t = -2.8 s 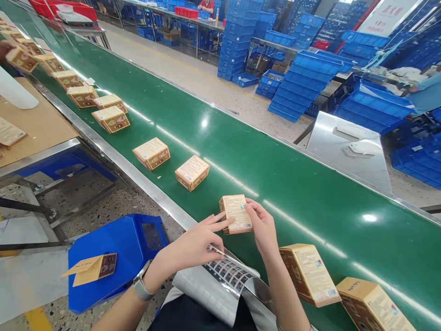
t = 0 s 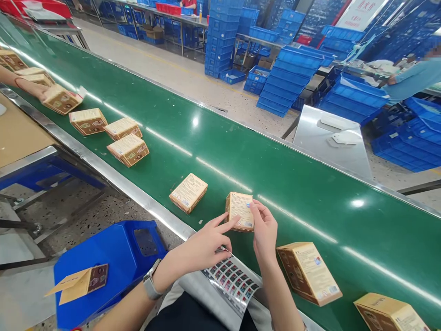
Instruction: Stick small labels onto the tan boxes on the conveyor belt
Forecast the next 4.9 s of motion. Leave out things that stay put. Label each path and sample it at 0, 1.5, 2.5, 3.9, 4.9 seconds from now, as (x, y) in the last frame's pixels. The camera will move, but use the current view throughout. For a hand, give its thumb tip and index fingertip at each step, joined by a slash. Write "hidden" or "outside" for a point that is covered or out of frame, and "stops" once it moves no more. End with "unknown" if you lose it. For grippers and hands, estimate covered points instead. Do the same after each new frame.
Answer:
sheet of small labels: (231, 280) (232, 262) (241, 299) (217, 258) (233, 293)
tan printed box: (240, 211) outside stops
tan printed box: (189, 192) (189, 192) (245, 228) outside outside
tan printed box: (128, 149) (128, 149) (128, 149) (128, 149) (229, 216)
left hand: (227, 254)/(229, 259) (223, 241)/(223, 246) (231, 275)/(236, 279) (206, 236)/(200, 244) (224, 264)/(223, 273)
right hand: (253, 204)/(250, 206) (260, 241)/(257, 241) (258, 215)/(266, 213) (244, 231)/(241, 227) (239, 207)/(240, 210)

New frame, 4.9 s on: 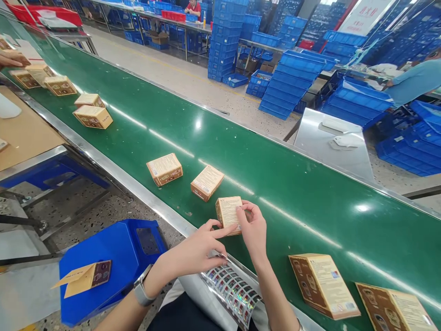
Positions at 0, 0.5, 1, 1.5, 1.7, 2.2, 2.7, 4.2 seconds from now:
sheet of small labels: (233, 290) (229, 273) (228, 267) (235, 257) (239, 259) (247, 266) (263, 268) (244, 280)
tan printed box: (229, 213) (242, 223) (327, 252) stops
tan printed box: (207, 182) (207, 182) (207, 182) (207, 182) (248, 203) (250, 211) (388, 290) (388, 290)
tan printed box: (165, 169) (165, 169) (165, 169) (165, 169) (165, 169) (165, 169) (165, 169) (250, 219)
left hand: (224, 261)/(224, 270) (223, 249)/(219, 256) (228, 247)/(215, 255) (222, 242)/(223, 246) (223, 240)/(226, 243) (234, 246)/(236, 249) (247, 249)/(244, 252) (228, 264)/(233, 268)
right hand: (240, 207)/(241, 209) (239, 218)/(260, 189) (236, 239)/(232, 239) (266, 210)/(265, 206) (260, 195)/(259, 194) (265, 203)/(262, 208) (281, 213)/(280, 207) (264, 208)/(256, 207)

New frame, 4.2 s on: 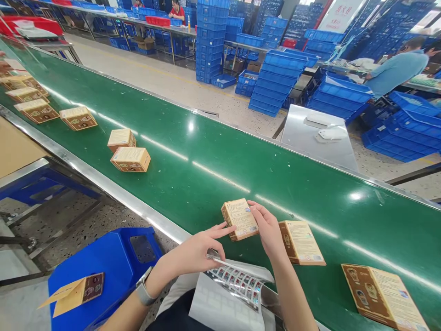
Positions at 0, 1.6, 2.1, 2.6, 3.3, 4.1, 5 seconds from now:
sheet of small labels: (236, 280) hidden hidden (209, 244) (253, 291) (245, 288) (216, 251)
tan printed box: (239, 219) hidden hidden outside stops

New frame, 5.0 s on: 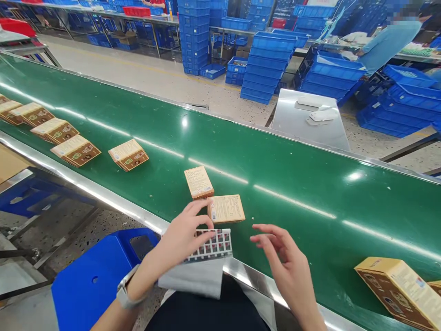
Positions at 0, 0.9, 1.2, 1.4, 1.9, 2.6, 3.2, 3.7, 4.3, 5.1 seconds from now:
sheet of small labels: (209, 246) (226, 269) (234, 274) (244, 274) (229, 268) (228, 271) (238, 283) (243, 266) (220, 255) (223, 249)
tan printed box: (226, 209) (260, 224) (270, 226) (387, 294) stops
tan printed box: (198, 181) (198, 181) (198, 181) (198, 181) (198, 181) (242, 221) (257, 226) (357, 295) stops
tan printed box: (128, 154) (128, 154) (128, 154) (128, 154) (128, 154) (128, 154) (128, 154) (128, 154) (128, 154) (228, 199)
left hand: (216, 233)/(214, 236) (241, 266)/(238, 270) (250, 270)/(246, 276) (252, 266)/(250, 268) (235, 247)/(232, 251) (234, 268)/(231, 268) (248, 275)/(243, 274) (250, 259)/(247, 260) (222, 240)/(220, 247) (227, 240)/(226, 241)
right hand: (260, 240)/(257, 230) (271, 220)/(267, 220) (277, 221)/(281, 222) (290, 223)/(300, 214) (254, 251)/(248, 254) (258, 213)/(266, 200) (270, 221)/(268, 223) (276, 234)/(275, 226) (240, 245)/(234, 247) (241, 188)/(241, 193)

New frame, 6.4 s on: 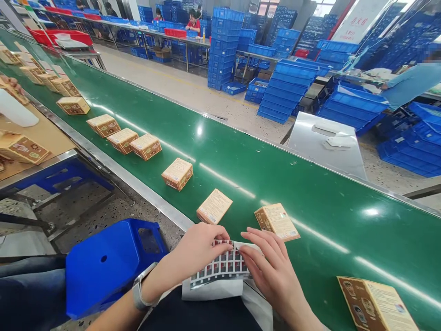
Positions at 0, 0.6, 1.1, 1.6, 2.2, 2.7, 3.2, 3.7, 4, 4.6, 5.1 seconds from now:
sheet of small labels: (220, 267) (216, 268) (226, 283) (227, 270) (215, 262) (215, 262) (224, 274) (237, 258) (222, 252) (219, 241) (227, 250)
tan printed box: (214, 207) (221, 213) (232, 220) (330, 269) stops
tan printed box: (177, 173) (177, 173) (177, 173) (177, 173) (177, 173) (228, 205) (239, 211) (412, 315) stops
tan printed box: (145, 145) (145, 145) (145, 145) (145, 145) (145, 145) (145, 145) (145, 145) (145, 145) (145, 145) (145, 145) (224, 188)
left hand: (229, 244)/(227, 250) (214, 262)/(212, 262) (223, 270)/(221, 272) (233, 260)/(232, 259) (217, 245)/(215, 252) (212, 250)/(210, 251) (222, 257)/(221, 261) (233, 248)/(230, 250) (225, 240)/(221, 243) (209, 229)/(207, 233) (218, 236)/(219, 240)
right hand: (250, 254)/(240, 254) (239, 205)/(238, 207) (247, 214)/(248, 218) (249, 247)/(248, 236) (238, 248)/(233, 251) (244, 201)/(240, 201) (252, 208)/(251, 212) (258, 223)/(257, 216) (239, 239)/(233, 234) (246, 200)/(244, 195) (238, 190)/(236, 191)

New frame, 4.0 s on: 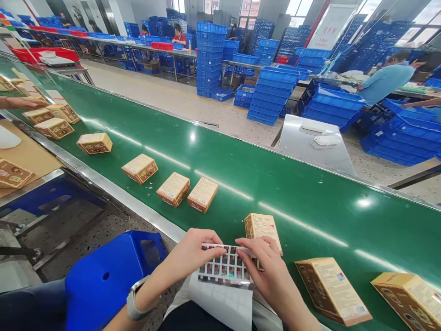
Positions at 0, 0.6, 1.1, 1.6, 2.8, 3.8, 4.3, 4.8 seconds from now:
sheet of small labels: (225, 267) (221, 254) (230, 262) (241, 274) (223, 283) (251, 297) (263, 301) (242, 270)
tan printed box: (203, 194) (203, 194) (222, 202) (232, 209) (308, 240) stops
tan printed box: (174, 188) (174, 188) (174, 188) (174, 188) (228, 216) (247, 222) (258, 232) (258, 232)
left hand: (227, 252)/(223, 256) (209, 242)/(208, 246) (220, 248)/(221, 251) (232, 258)/(232, 259) (214, 266)/(214, 269) (241, 273)/(241, 276) (253, 283)/(252, 283) (238, 251)/(231, 262)
right hand: (241, 250)/(234, 246) (244, 208)/(242, 202) (235, 197)/(233, 198) (244, 199)/(251, 198) (240, 227)/(247, 214) (260, 216)/(257, 219) (280, 218)/(279, 212) (252, 258)/(245, 251)

